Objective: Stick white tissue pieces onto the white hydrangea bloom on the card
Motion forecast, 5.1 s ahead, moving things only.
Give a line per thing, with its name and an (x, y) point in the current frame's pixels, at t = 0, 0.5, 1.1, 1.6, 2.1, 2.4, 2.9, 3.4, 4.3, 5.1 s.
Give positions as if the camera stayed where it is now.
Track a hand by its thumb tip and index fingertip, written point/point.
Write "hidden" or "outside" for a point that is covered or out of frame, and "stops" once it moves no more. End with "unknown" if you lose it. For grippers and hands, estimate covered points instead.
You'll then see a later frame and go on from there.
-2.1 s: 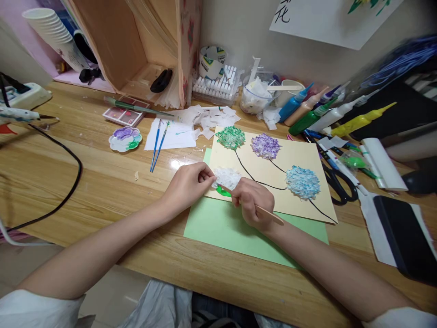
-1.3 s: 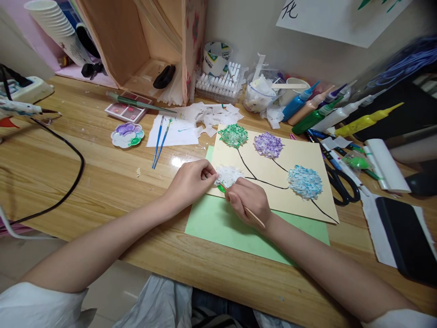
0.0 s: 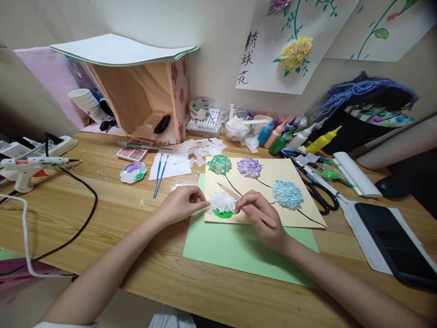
wooden craft stick: (240, 198) (244, 234) (234, 220) (239, 217) (239, 205) (240, 212) (236, 211) (250, 215) (253, 215) (255, 222)
white tissue piece: hidden hidden hidden hidden hidden hidden hidden hidden (190, 155) (216, 214)
left hand: (210, 202)/(203, 205) (210, 203)/(205, 208) (206, 196)/(205, 208) (206, 196)/(202, 208) (206, 196)/(202, 209) (206, 196)/(204, 208) (206, 196)/(204, 208) (205, 191)/(204, 204) (193, 157)/(193, 159) (215, 210)/(214, 208)
right hand: (244, 207)/(238, 211) (238, 238)/(224, 231) (229, 220)/(222, 223) (235, 216)/(228, 221) (235, 203)/(231, 217) (236, 210)/(230, 219) (232, 210)/(226, 218) (249, 212)/(239, 221) (252, 212)/(242, 222) (254, 221)/(242, 226)

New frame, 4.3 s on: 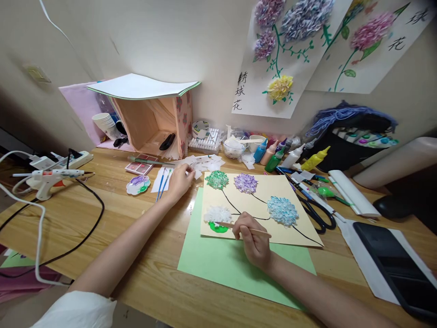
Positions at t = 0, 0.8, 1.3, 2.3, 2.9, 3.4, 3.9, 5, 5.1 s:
wooden craft stick: (244, 229) (245, 235) (232, 239) (231, 221) (229, 226) (233, 225) (237, 222) (251, 226) (255, 228)
white tissue piece: (190, 170) (211, 228) (214, 222) (212, 217) (211, 217) (212, 217) hidden hidden hidden
white tissue piece: hidden hidden hidden hidden hidden hidden hidden (204, 183) (214, 214)
left hand: (193, 172)/(193, 174) (211, 224)/(210, 222) (208, 220)/(209, 218) (201, 213)/(203, 210) (202, 213)/(202, 210) (202, 212)/(203, 210) (205, 212)/(205, 209) (204, 185)/(202, 188) (212, 212)/(210, 214)
right hand: (243, 226)/(234, 236) (244, 234)/(233, 239) (224, 238)/(217, 241) (228, 219)/(224, 232) (224, 224)/(219, 231) (228, 222)/(222, 232) (235, 218)/(229, 233) (251, 223)/(240, 231) (255, 224)/(244, 232)

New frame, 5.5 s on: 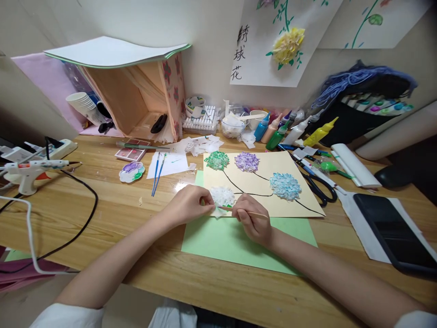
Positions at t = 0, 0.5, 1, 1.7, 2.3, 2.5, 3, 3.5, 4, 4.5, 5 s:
wooden craft stick: (243, 211) (238, 207) (239, 201) (236, 205) (251, 207) (262, 211) (245, 207) (256, 201) (232, 214) (227, 211) (225, 201)
white tissue piece: (218, 211) (216, 200) (216, 199) (215, 202) hidden hidden hidden hidden hidden hidden hidden
white tissue piece: hidden hidden hidden hidden hidden hidden (186, 144) (204, 203) (206, 208) (209, 204) (206, 199)
left hand: (213, 206)/(211, 209) (211, 193)/(207, 197) (204, 188)/(203, 190) (204, 188)/(203, 190) (204, 187)/(202, 190) (193, 171)/(192, 174) (187, 144)/(186, 146) (202, 199)/(200, 201) (202, 203)/(203, 206) (206, 198)/(204, 199) (197, 192)/(196, 192)
right hand: (240, 210)/(232, 218) (233, 206)/(227, 213) (235, 196)/(232, 211) (231, 203)/(227, 213) (250, 203)/(244, 220) (259, 203)/(254, 222) (246, 192)/(244, 210) (258, 192)/(250, 206) (227, 213)/(220, 220) (221, 212)/(216, 216) (221, 198)/(219, 210)

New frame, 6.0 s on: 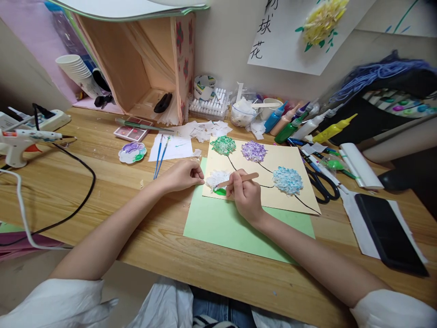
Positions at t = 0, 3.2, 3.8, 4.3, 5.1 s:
wooden craft stick: (236, 180) (246, 193) (244, 196) (255, 182) (240, 182)
white tissue piece: hidden hidden (267, 127) (234, 155) (216, 192)
right hand: (236, 175)/(230, 194) (246, 192)/(236, 204) (245, 195)/(234, 203) (256, 176)/(245, 191) (239, 176)/(231, 188)

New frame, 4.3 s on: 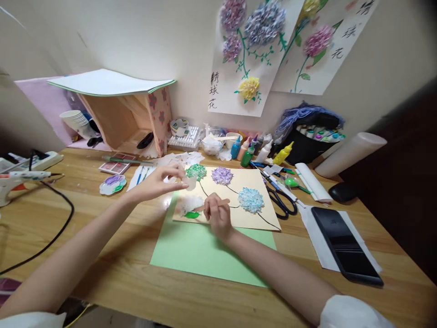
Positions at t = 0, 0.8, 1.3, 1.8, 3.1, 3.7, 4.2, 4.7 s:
wooden craft stick: (212, 205) (201, 205) (199, 215) (198, 209) (197, 212) (202, 215) (202, 215) (204, 212)
white tissue piece: (190, 183) (185, 217) (183, 218) (184, 216) (184, 214) hidden hidden hidden
left hand: (191, 185)/(187, 188) (181, 218)/(178, 219) (180, 214)/(179, 215) (182, 212)/(179, 214) (183, 211)/(179, 214) (171, 193)/(168, 199) (174, 167)/(172, 171) (166, 166)/(165, 168)
right hand: (211, 199)/(206, 214) (198, 200)/(195, 211) (195, 214)/(191, 223) (193, 205)/(193, 219) (194, 207)/(192, 220) (200, 209)/(196, 224) (199, 211)/(196, 226) (203, 205)/(201, 224)

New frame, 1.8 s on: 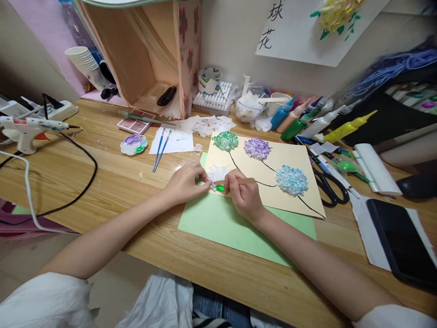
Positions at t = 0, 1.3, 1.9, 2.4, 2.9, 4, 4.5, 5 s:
wooden craft stick: (234, 182) (233, 185) (241, 189) (242, 190) (244, 186) (248, 192) (235, 186) (239, 184)
white tissue piece: hidden hidden hidden hidden (195, 123) (216, 191) (215, 189) (215, 184)
left hand: (209, 182)/(205, 184) (210, 181)/(205, 184) (199, 160)/(194, 166) (198, 131)/(196, 136) (194, 126)/(192, 130) (209, 188)/(207, 190) (209, 188)/(205, 189) (198, 183)/(197, 183)
right hand: (229, 177)/(226, 192) (230, 179)/(225, 193) (240, 182)/(233, 199) (240, 185)/(233, 201) (244, 179)/(237, 199) (242, 185)/(234, 197) (232, 182)/(227, 194) (236, 176)/(228, 192)

